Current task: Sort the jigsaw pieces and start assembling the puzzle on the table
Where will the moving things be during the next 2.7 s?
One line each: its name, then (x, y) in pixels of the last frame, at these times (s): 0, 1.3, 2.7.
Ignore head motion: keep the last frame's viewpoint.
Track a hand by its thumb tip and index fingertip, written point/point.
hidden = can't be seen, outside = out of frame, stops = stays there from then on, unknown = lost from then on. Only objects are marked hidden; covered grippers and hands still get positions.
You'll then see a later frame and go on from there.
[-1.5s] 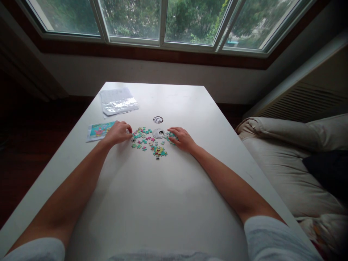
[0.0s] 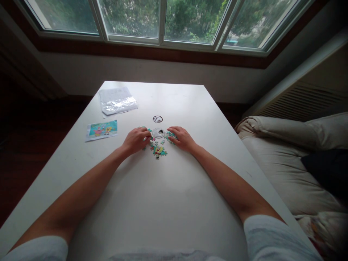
small colorful jigsaw piece: (150, 138) (155, 143) (154, 144)
left hand: (150, 138)/(150, 139) (156, 141)/(153, 144) (155, 144)/(156, 145)
right hand: (169, 137)/(167, 130) (171, 134)/(168, 129) (184, 140)/(186, 139)

